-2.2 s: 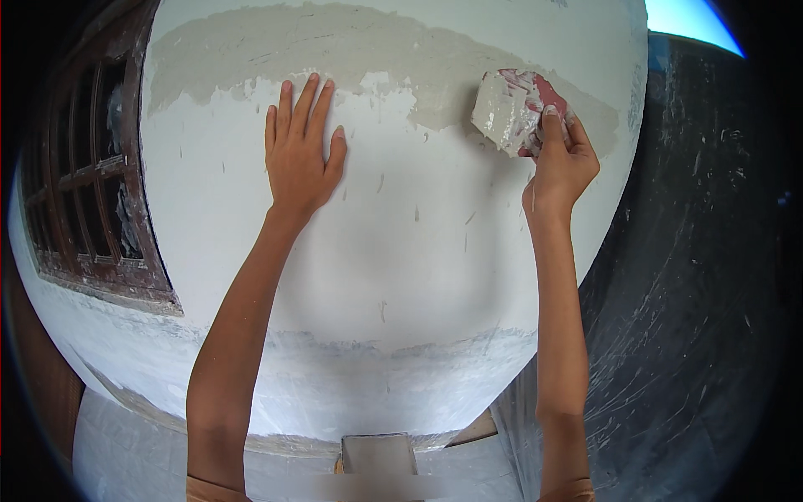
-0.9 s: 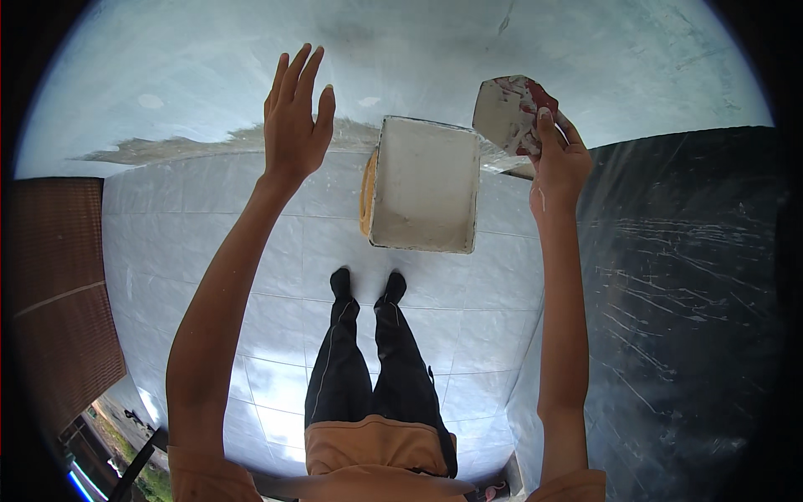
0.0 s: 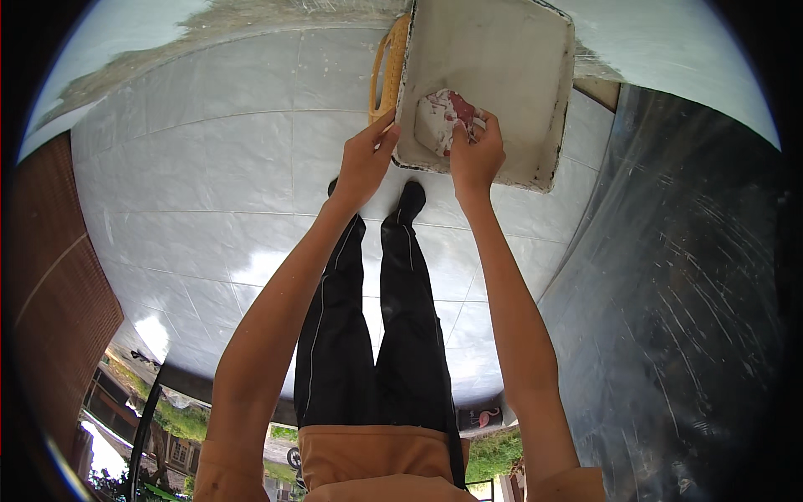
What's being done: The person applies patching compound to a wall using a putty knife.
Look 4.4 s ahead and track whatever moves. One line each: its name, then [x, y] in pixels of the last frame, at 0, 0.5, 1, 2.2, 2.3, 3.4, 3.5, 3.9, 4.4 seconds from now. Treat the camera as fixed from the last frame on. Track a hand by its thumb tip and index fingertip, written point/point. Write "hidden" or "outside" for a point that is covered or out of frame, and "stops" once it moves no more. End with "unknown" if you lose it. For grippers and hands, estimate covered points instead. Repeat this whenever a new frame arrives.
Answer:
red plastic putty knife: [445, 120] [437, 125] [433, 127] [474, 92] [529, 62] hidden hidden hidden hidden
left hand: [398, 128]/[391, 110] [398, 129]/[394, 112] [396, 129]/[393, 112] [369, 115]/[375, 100] [362, 80]/[356, 45] unknown
right hand: [457, 123]/[471, 112] [448, 131]/[461, 117] [444, 131]/[458, 117] [513, 105]/[525, 84] [585, 89]/[587, 66] unknown

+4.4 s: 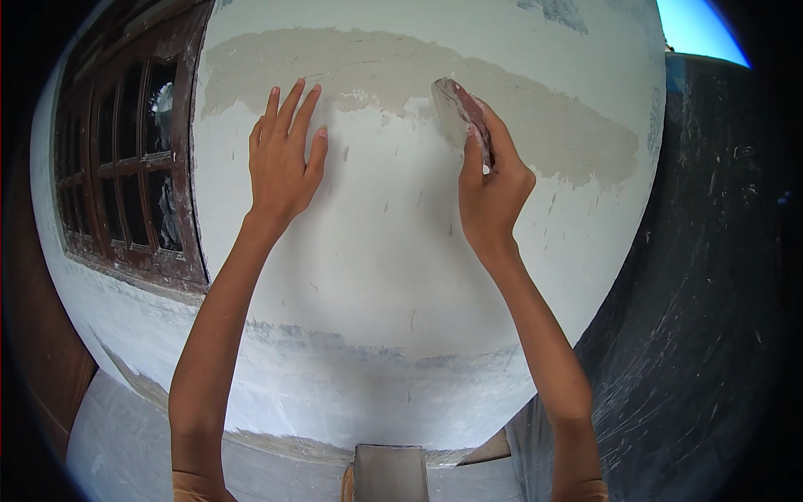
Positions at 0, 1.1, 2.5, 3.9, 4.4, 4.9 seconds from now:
red plastic putty knife: [460, 119] [413, 157] [459, 111] [494, 102] [450, 119] [508, 134]
right hand: [475, 139]/[479, 106] [410, 198]/[391, 178] [481, 110]/[497, 94] [508, 99]/[524, 88] [490, 117]/[506, 105] [522, 131]/[534, 121]

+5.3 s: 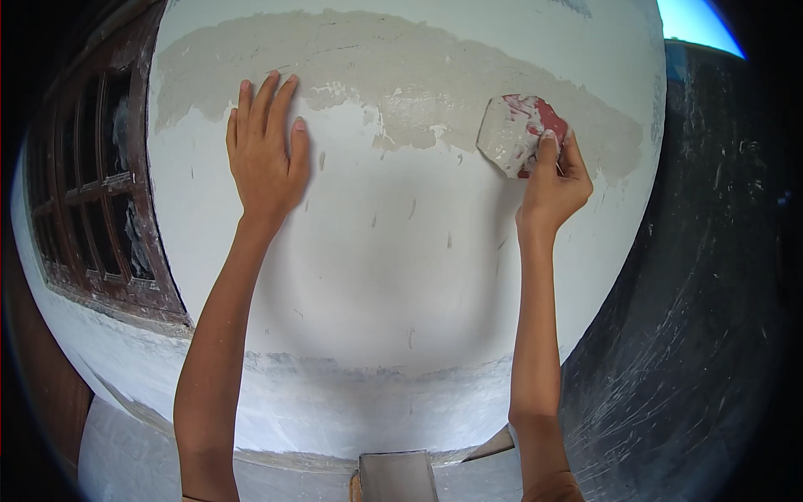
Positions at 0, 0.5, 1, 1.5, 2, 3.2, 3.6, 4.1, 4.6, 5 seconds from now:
red plastic putty knife: [519, 134] [512, 119] [501, 118] [472, 121] [492, 120] [435, 104] [431, 103] [492, 112] [520, 120] [526, 122]
right hand: [538, 131]/[550, 118] [533, 116]/[548, 100] [531, 117]/[542, 105] [509, 119]/[519, 106] [522, 120]/[530, 108] [482, 94]/[495, 81] [466, 94]/[483, 81] [512, 108]/[522, 97] [540, 118]/[550, 108] [546, 120]/[553, 111]

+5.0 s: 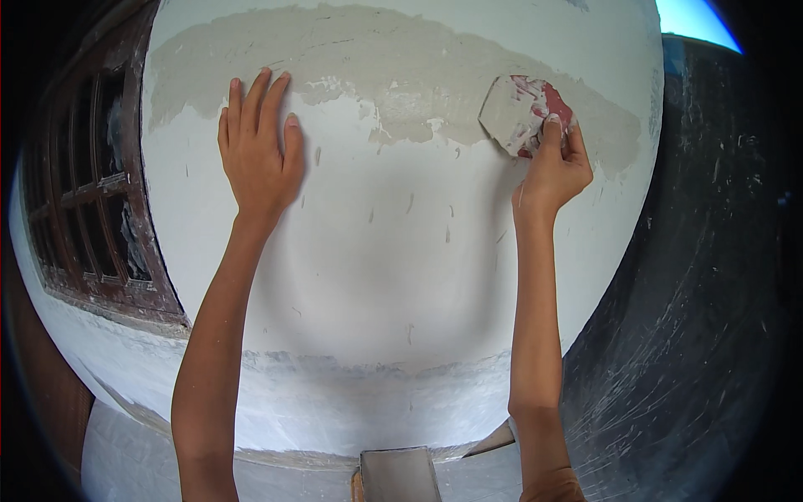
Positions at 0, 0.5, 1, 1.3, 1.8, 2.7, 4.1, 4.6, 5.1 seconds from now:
red plastic putty knife: [523, 115] [505, 87] [456, 64] [501, 71] [539, 110] [491, 110] [426, 88] [450, 85] [512, 114]
right hand: [543, 113]/[550, 104] [523, 82]/[532, 68] [487, 51]/[491, 35] [513, 64]/[525, 54] [561, 112]/[567, 106] [517, 109]/[524, 101] [473, 66]/[479, 54] [489, 78]/[497, 71] [526, 114]/[533, 111]

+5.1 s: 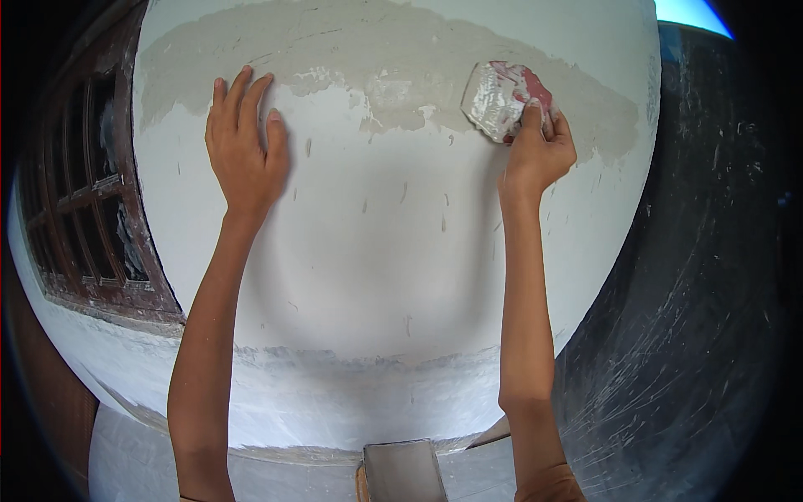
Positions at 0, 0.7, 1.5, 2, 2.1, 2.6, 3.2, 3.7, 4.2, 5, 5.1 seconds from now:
red plastic putty knife: [504, 100] [427, 85] [499, 84] [477, 85] [407, 91] [445, 94] [503, 108] [479, 137] [444, 315] [417, 491] [409, 499]
left hand: [274, 115]/[271, 77] [269, 116]/[267, 79] [276, 118]/[274, 81] [272, 119]/[271, 82] [269, 119]/[268, 82] [267, 116]/[265, 79] [275, 116]/[273, 74] [278, 139]/[274, 95] [276, 294]/[261, 253] [341, 499]/[330, 487] outside/[334, 496]
right hand: [519, 100]/[526, 97] [474, 78]/[485, 65] [524, 86]/[531, 79] [501, 88]/[508, 77] [453, 80]/[464, 67] [485, 93]/[494, 87] [524, 111]/[531, 108] [515, 135]/[525, 128] [469, 313]/[477, 296] [424, 488]/[428, 485] [418, 494]/[421, 492]

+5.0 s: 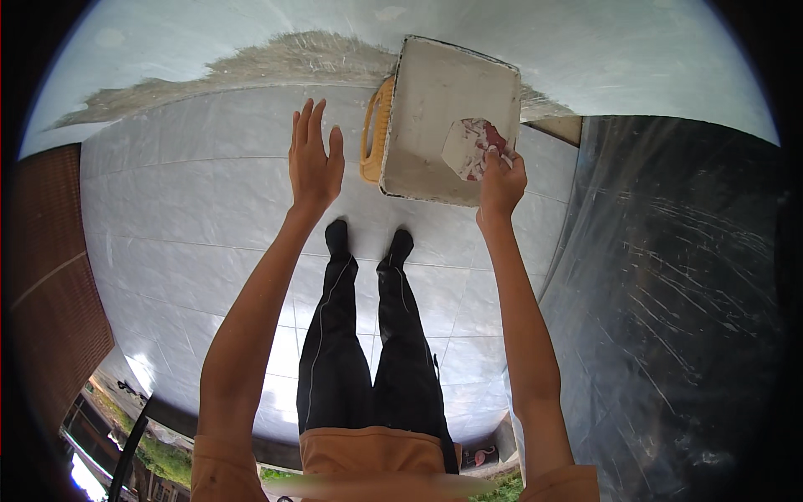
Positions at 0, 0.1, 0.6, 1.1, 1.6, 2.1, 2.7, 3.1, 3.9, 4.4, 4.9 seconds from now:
red plastic putty knife: [474, 148] [452, 156] [424, 167] [415, 167] [411, 167] [411, 167] [420, 165] [456, 131] hidden hidden hidden
left hand: [335, 128]/[321, 101] [337, 148]/[324, 124] [377, 175]/[371, 162] [382, 180]/[380, 168] [380, 180]/[380, 166] [379, 180]/[379, 166] [374, 184]/[377, 172] [364, 166]/[353, 142] unknown
right hand: [491, 147]/[495, 145] [472, 154]/[475, 152] [436, 166]/[443, 157] [428, 165]/[434, 158] [423, 165]/[429, 156] [424, 168]/[430, 158] [440, 162]/[442, 154] [485, 135]/[485, 124] unknown

